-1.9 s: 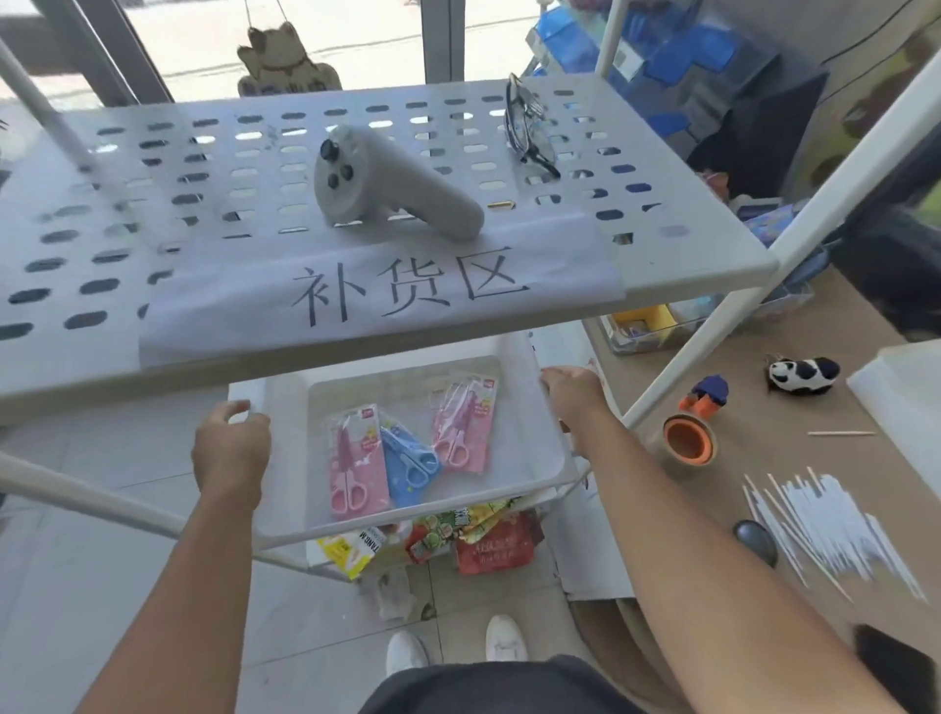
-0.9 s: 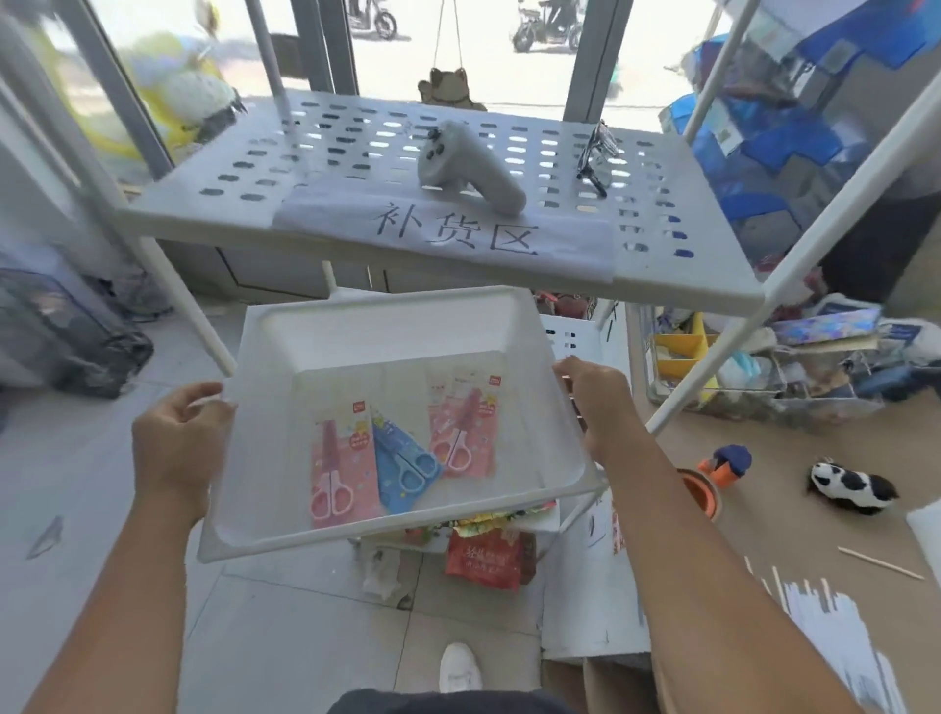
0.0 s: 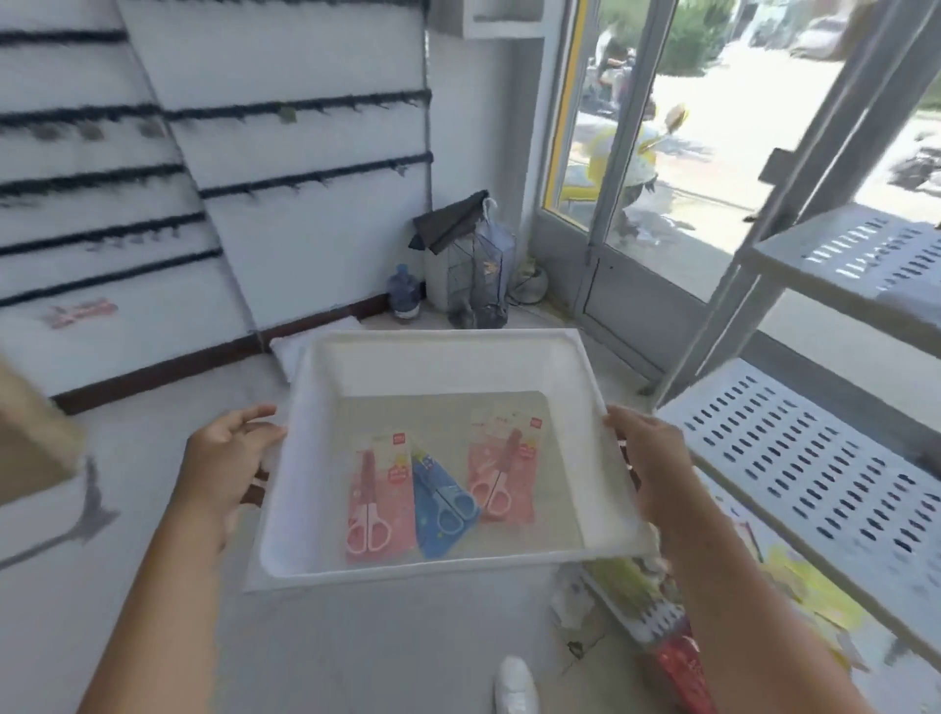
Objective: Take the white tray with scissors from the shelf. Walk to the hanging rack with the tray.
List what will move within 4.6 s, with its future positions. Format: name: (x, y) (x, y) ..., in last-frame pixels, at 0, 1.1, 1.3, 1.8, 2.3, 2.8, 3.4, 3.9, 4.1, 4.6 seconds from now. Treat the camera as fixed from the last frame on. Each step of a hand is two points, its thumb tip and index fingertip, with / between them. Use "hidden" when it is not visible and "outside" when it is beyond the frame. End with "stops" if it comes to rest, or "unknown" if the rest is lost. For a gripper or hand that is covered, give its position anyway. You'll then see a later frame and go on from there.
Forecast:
white plastic tray: (445, 453) outside outside outside outside outside outside outside outside outside
left hand: (280, 426)/(279, 403) outside outside outside outside outside outside outside outside outside
right hand: (602, 420)/(588, 417) (104, 345)/(77, 342) outside outside outside outside outside outside outside outside

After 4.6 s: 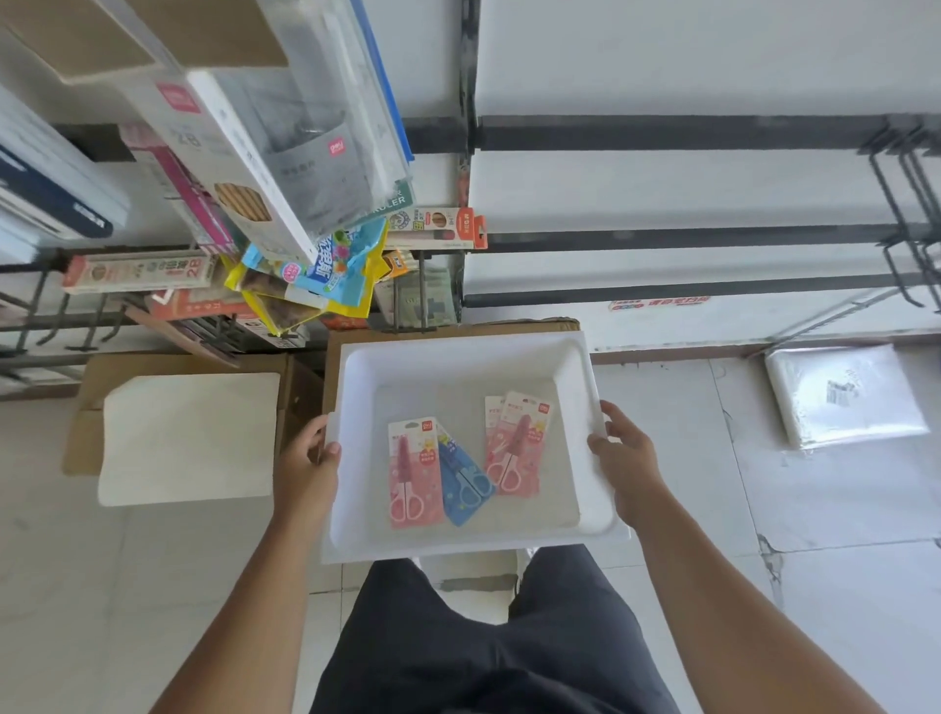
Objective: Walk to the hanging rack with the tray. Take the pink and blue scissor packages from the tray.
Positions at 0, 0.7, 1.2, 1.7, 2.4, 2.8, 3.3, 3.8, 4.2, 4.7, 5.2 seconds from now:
pink scissor package: (415, 473) (415, 473) (424, 473) (404, 451) (387, 425) (368, 432) (371, 444) (363, 446) (372, 424) (433, 314) (590, 6)
blue scissor package: (462, 477) (462, 477) (462, 477) (462, 477) (462, 477) (454, 446) (455, 447) (446, 441) (475, 410) (565, 293) (806, 31)
left hand: (334, 441)/(334, 414) (408, 439)/(392, 424) (445, 450)/(394, 426) (404, 416)/(394, 414) (372, 403)/(361, 393) (346, 415)/(339, 406) (342, 425)/(334, 414) (328, 424)/(321, 415) (340, 420)/(330, 394) (420, 368)/(411, 293) unknown
right hand: (598, 446)/(587, 404) (505, 438)/(504, 405) (487, 448)/(477, 426) (438, 474)/(468, 437) (440, 483)/(461, 420) (439, 466)/(468, 421) (426, 487)/(466, 446) (426, 468)/(442, 437) (444, 446)/(460, 419) (594, 355)/(590, 322) outside

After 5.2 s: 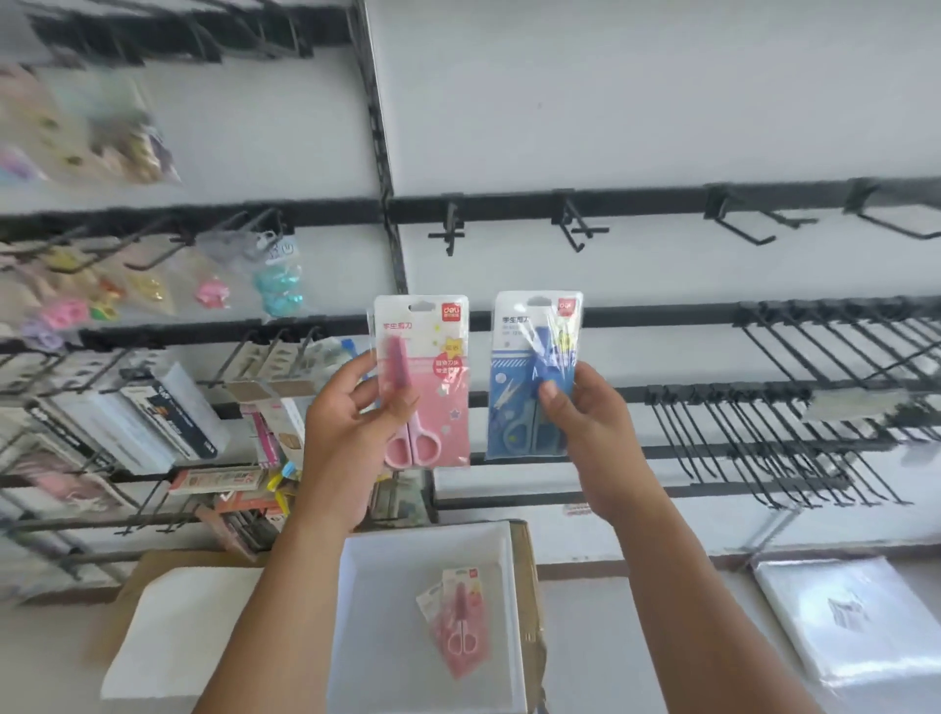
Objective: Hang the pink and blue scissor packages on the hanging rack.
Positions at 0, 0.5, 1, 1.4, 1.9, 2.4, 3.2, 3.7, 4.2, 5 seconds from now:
pink scissor package: (422, 381) (413, 196) (435, 80) (434, 58) (435, 75) (432, 74) (445, 71) stops
blue scissor package: (534, 374) (533, 192) (592, 77) (597, 74) (620, 46) (619, 48) (598, 66) stops
left hand: (414, 396)/(397, 354) (407, 202)/(389, 157) (432, 78)/(401, 23) (426, 50)/outside (430, 73)/(422, 38) (428, 71)/(422, 36) (424, 80)/(401, 69) (493, 231)/(467, 209) (467, 384)/(446, 366) (415, 542)/(406, 526)
right hand: (544, 384)/(532, 371) (546, 209)/(546, 187) (620, 59)/(599, 73) (624, 53)/(602, 63) (649, 17)/(626, 33) (647, 2)/(628, 36) (650, 57)/(657, 55) (607, 215)/(613, 175) (526, 377)/(526, 344) (462, 536)/(466, 522)

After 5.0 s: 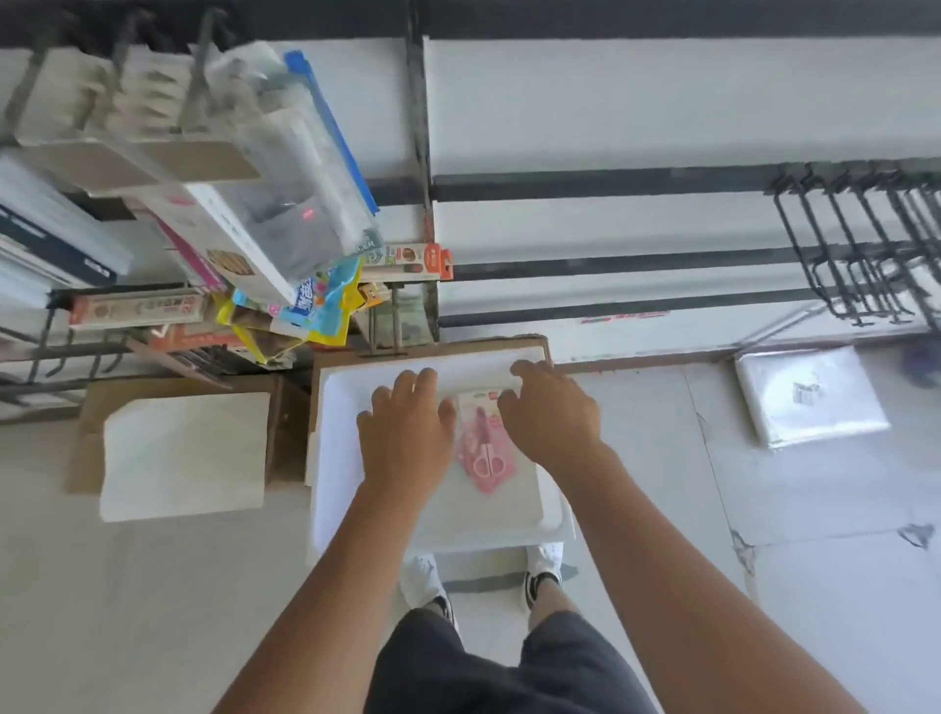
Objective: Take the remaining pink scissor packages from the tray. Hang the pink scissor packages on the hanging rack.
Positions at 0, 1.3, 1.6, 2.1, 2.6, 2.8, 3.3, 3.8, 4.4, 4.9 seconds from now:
pink scissor package: (470, 446) (432, 424) (400, 426) (392, 436) (387, 404) (396, 374) (721, 333) hidden hidden hidden
pink scissor package: (485, 437) (485, 437) (474, 436) (477, 436) (486, 395) (519, 365) (873, 277) hidden hidden hidden
left hand: (448, 395)/(430, 371) (440, 433)/(431, 422) (406, 430)/(393, 419) (398, 440)/(384, 428) (396, 417)/(391, 396) (413, 389)/(404, 362) (715, 354)/(690, 299) unknown
right hand: (514, 387)/(511, 365) (485, 407)/(494, 409) (455, 464)/(500, 444) (469, 456)/(481, 435) (486, 389)/(488, 406) (533, 359)/(525, 378) outside/(901, 312) unknown

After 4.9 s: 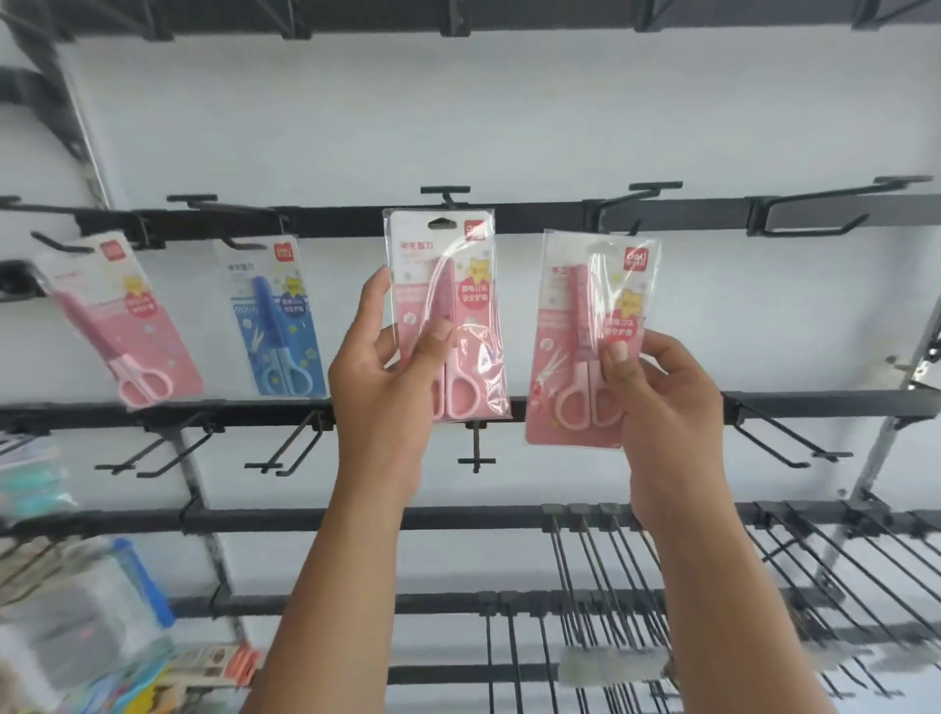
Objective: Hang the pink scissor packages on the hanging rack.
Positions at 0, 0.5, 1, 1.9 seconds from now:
pink scissor package: (591, 339) (599, 343) (635, 320) (644, 315)
left hand: (450, 323)/(401, 260) (450, 329)/(425, 280) (450, 335)/(445, 303) (449, 366)/(432, 334)
right hand: (613, 337)/(602, 338) (618, 340)/(608, 342) (660, 317)/(645, 321) (660, 323)/(649, 322)

